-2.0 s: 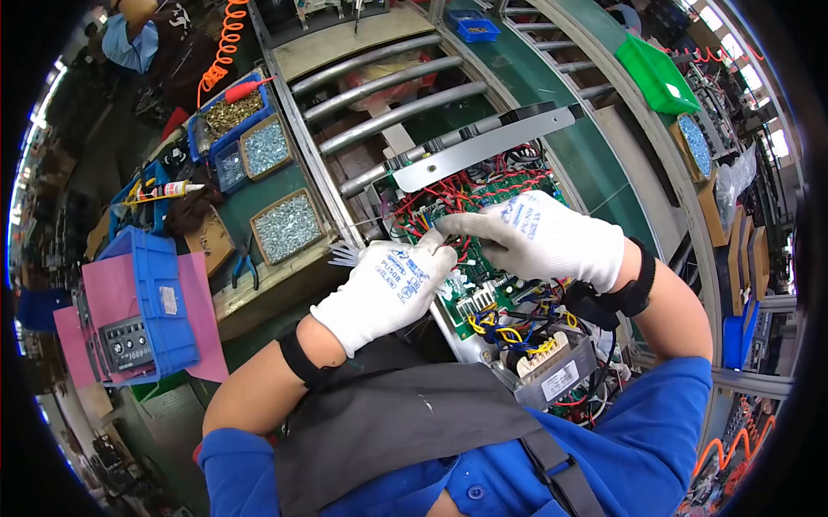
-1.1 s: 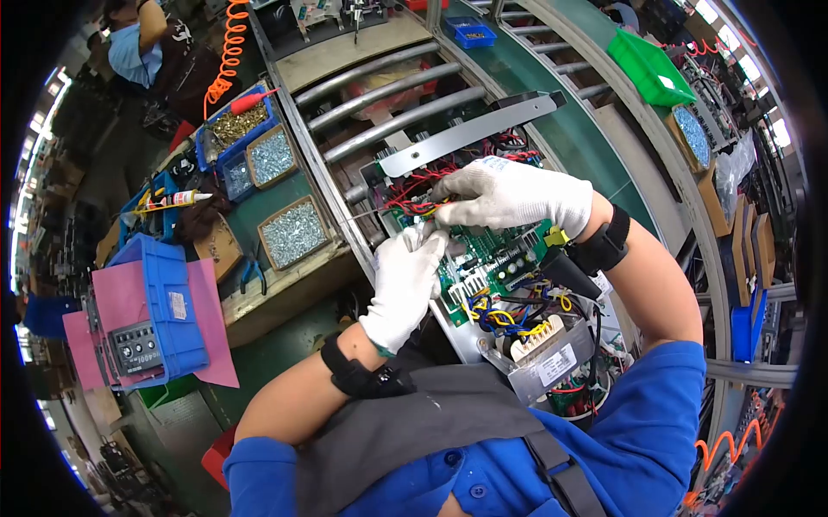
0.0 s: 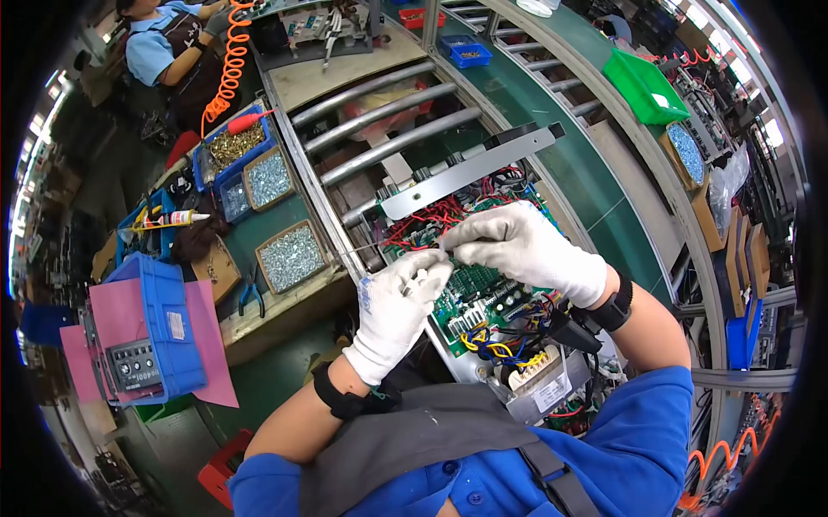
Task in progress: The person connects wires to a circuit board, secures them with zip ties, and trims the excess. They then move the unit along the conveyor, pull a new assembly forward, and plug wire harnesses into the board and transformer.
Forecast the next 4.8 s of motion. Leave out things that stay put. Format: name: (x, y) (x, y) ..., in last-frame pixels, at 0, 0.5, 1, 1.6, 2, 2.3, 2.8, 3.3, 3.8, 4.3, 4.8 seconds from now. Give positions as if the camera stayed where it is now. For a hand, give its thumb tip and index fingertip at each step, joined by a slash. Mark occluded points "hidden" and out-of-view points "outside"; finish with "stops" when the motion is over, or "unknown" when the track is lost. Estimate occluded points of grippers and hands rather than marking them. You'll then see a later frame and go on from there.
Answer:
bunch of white zip ties: (418, 278) (427, 289) (426, 291) (424, 288) (423, 272) (422, 257) hidden hidden hidden (445, 286) (477, 245)
white zip tie: (441, 252) (450, 254) (449, 258) (449, 256) (440, 254) (437, 239) (441, 234) (445, 228) (449, 222) stops
red and black wire bundle: (424, 230) (427, 231) (423, 233) (424, 231) (432, 224) (437, 224) (445, 223) (452, 222) (462, 219) (465, 208) (453, 200)
left hand: (437, 269)/(439, 255) (444, 278)/(443, 268) (448, 278)/(443, 268) (442, 280)/(441, 273) (443, 271)/(430, 241) (436, 247)/(427, 234) (427, 250)/(410, 240) (432, 261)/(420, 241) (453, 327)/(456, 320) (450, 292)/(455, 277) (471, 256)/(474, 236)
right hand: (466, 254)/(451, 247) (463, 243)/(450, 237) (460, 247)/(451, 237) (459, 241)/(447, 236) (456, 255)/(450, 256) (465, 238)/(461, 243) (467, 264)/(461, 267) (523, 214)/(503, 187) (546, 302)/(554, 294) (495, 252)/(491, 207) (477, 209)/(465, 198)

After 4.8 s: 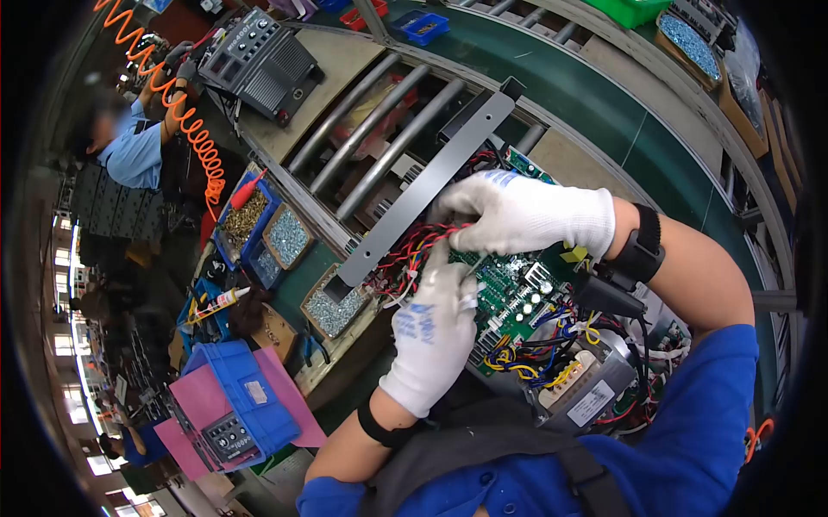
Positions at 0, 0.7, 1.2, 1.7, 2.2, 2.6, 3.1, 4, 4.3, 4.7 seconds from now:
bunch of white zip ties: (471, 274) (446, 274) (438, 275) (440, 273) (432, 262) (427, 276) (431, 281) hidden hidden hidden
white zip tie: hidden (438, 253) (431, 254) (440, 247) (451, 238) (455, 231) (457, 241) (448, 219) (452, 198) (452, 198)
red and black wire bundle: (420, 242) (423, 241) (421, 243) (419, 247) (426, 238) (431, 229) (427, 233) (433, 242) (435, 245) (443, 230)
left hand: (468, 289)/(463, 266) (448, 280)/(439, 258) (442, 277)/(436, 272) (443, 270)/(436, 271) (445, 256)/(446, 242) (452, 262)/(453, 257) (458, 263)/(457, 259) (441, 240)/(432, 237) (503, 283)/(513, 232) (501, 271)/(510, 238)
right hand: (452, 240)/(441, 226) (453, 253)/(441, 224) (445, 246)/(435, 221) (453, 233)/(447, 232) (461, 248)/(464, 249) (474, 236)/(464, 228) (470, 240)/(462, 236) (452, 213)/(446, 219) (553, 185)/(545, 181) (512, 173)/(499, 143)

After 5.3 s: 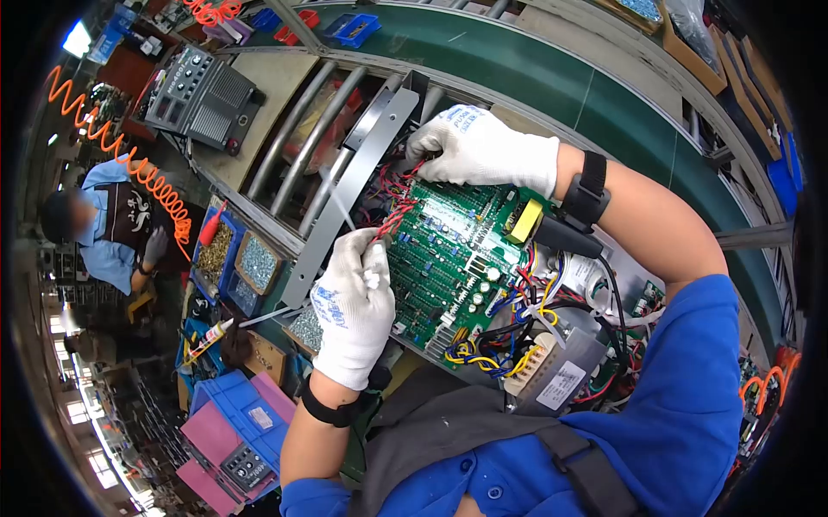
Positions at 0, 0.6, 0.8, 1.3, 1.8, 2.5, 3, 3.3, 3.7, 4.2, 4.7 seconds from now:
bunch of white zip ties: (371, 277) (328, 150) (312, 98) (342, 119) (365, 136) (381, 180) (392, 209) (398, 227) (404, 287) (390, 248) (387, 207)
red and black wire bundle: (388, 213) (398, 211) (382, 231) (390, 220) (393, 218) (381, 218) (405, 191) (408, 192) (410, 190) (409, 185) (406, 183)
black cable: (404, 145) (407, 145) (407, 144) (422, 135) (419, 136) (413, 138) (420, 136) (425, 134) (436, 109) (425, 112) (416, 125)
left hand: (380, 245)/(375, 228) (388, 256)/(383, 231) (312, 120)/(309, 107) (362, 119)/(363, 125) (378, 115)/(371, 136) (429, 256)/(421, 225) (414, 195)/(407, 188) (418, 208)/(403, 187) (405, 191)/(405, 187) (412, 198)/(415, 194) (413, 200)/(410, 192)
right hand: (426, 173)/(414, 166) (447, 191)/(433, 180) (449, 171)/(433, 159) (445, 167)/(442, 155) (438, 158)/(429, 138) (435, 165)/(417, 153) (442, 154)/(432, 134) (444, 190)/(449, 176) (455, 97)/(462, 125) (433, 141)/(428, 134) (407, 150)/(421, 175)

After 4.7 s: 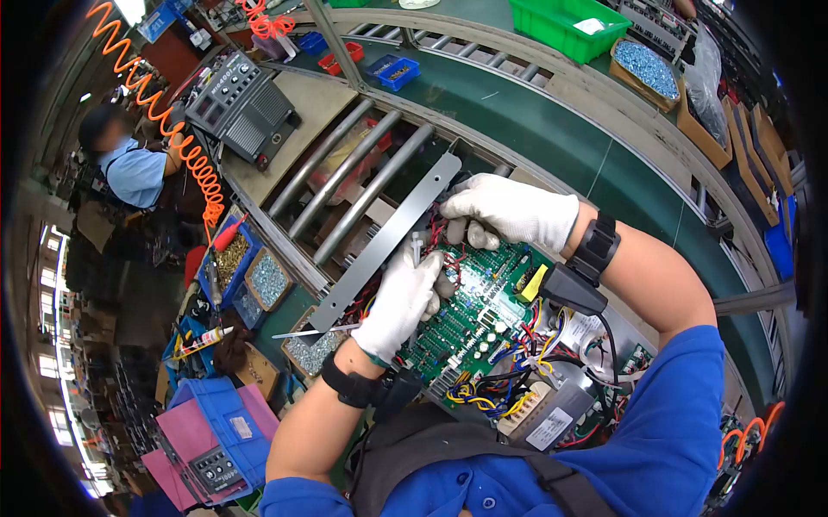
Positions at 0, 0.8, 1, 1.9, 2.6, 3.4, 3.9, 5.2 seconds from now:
bunch of white zip ties: (417, 255) (452, 305) (451, 308) (448, 323) (446, 327) hidden hidden (437, 248)
red and black wire bundle: (437, 237) (429, 247) (432, 245) (428, 258) (417, 261) (437, 229) stops
left hand: (442, 252)/(438, 244) (448, 296)/(435, 290) (432, 271)/(422, 270) (436, 313)/(431, 308) (434, 316)/(420, 312) (426, 269)/(427, 227) (429, 284)/(434, 247) (428, 247)/(423, 226)
right hand: (444, 208)/(452, 231) (462, 235)/(444, 216) (462, 239)/(450, 218) (446, 238)/(439, 225) (443, 286)/(445, 280) (465, 244)/(449, 211) (458, 251)/(448, 226) (445, 234)/(443, 220)

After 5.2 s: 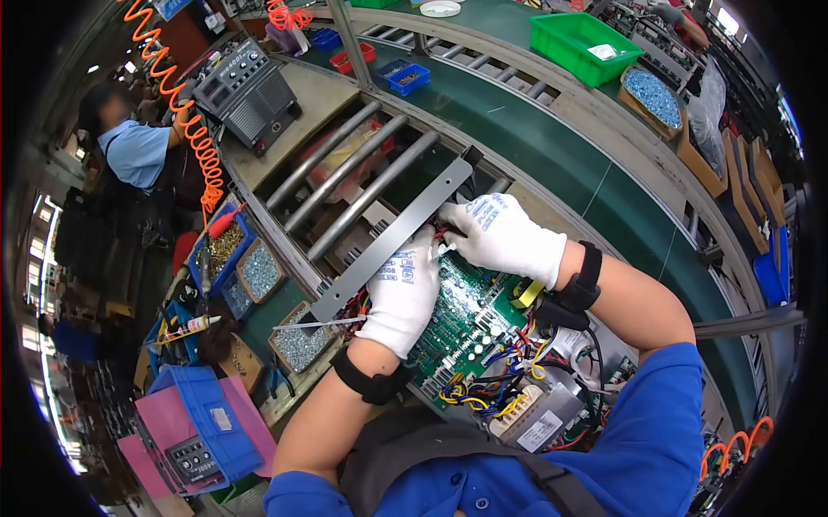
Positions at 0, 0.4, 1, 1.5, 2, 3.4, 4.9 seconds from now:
bunch of white zip ties: (441, 251) (445, 344) (337, 345) (424, 317) (435, 272) (431, 252) (437, 261)
white zip tie: hidden hidden (455, 310) hidden hidden (445, 235) (443, 253)
red and black wire bundle: (439, 235) (418, 255) (418, 255) (415, 268) (416, 248) (440, 222) (449, 222)
left hand: (433, 249)/(429, 228) (443, 340)/(454, 321) (371, 319)/(370, 285) (435, 317)/(440, 310) (445, 271)/(453, 268) (442, 245)/(439, 239) (445, 252)/(438, 212)
right hand: (451, 237)/(449, 225) (488, 286)/(458, 240) (495, 297)/(480, 283) (478, 265)/(452, 236) (453, 233)/(451, 225) (461, 248)/(455, 240) (460, 285)/(450, 275)

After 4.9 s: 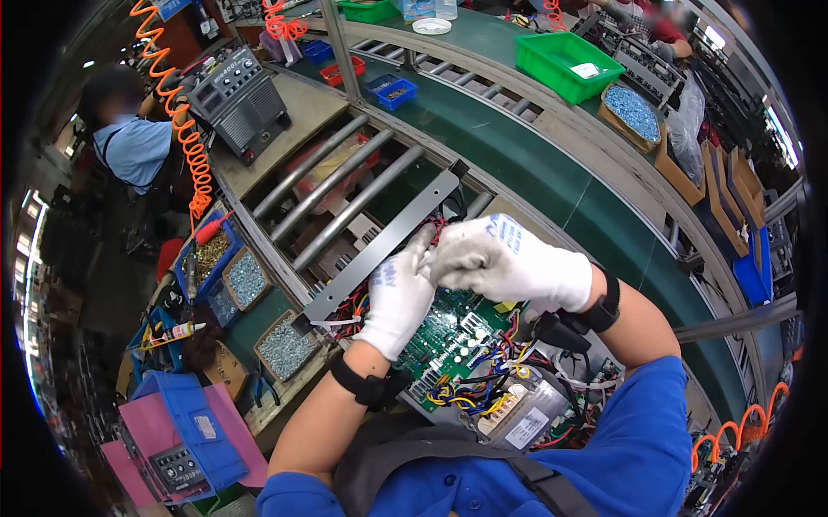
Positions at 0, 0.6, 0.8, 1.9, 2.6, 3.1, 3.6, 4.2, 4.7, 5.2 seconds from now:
open metal chassis with green circuit board: (481, 354) (481, 354) (481, 354) (481, 354) (481, 354) (483, 365) (504, 340) (433, 283) (367, 204) hidden
bunch of white zip ties: (424, 268) (435, 260) (439, 257) (462, 250) (243, 316) hidden hidden hidden hidden hidden
white zip tie: (431, 258) (435, 221) (436, 223) (471, 219) hidden hidden hidden hidden hidden hidden
red and black wire bundle: (437, 229) (429, 241) hidden hidden (384, 280) (384, 280) (384, 280) (384, 280) hidden hidden
left hand: (432, 259)/(426, 222) (415, 270)/(414, 252) (431, 252)/(428, 233) (459, 252)/(448, 236) (262, 321)/(280, 272) (301, 287)/(318, 270) (322, 322)/(334, 320) (253, 214)/(264, 203) (352, 273)/(361, 244) unknown
right hand: (448, 286)/(438, 277) (457, 197)/(448, 212) (444, 199)/(438, 213) (474, 173)/(469, 146) outside (586, 505)/(604, 490) (653, 433)/(659, 414) (544, 399)/(582, 389) (487, 422)/(514, 422) unknown

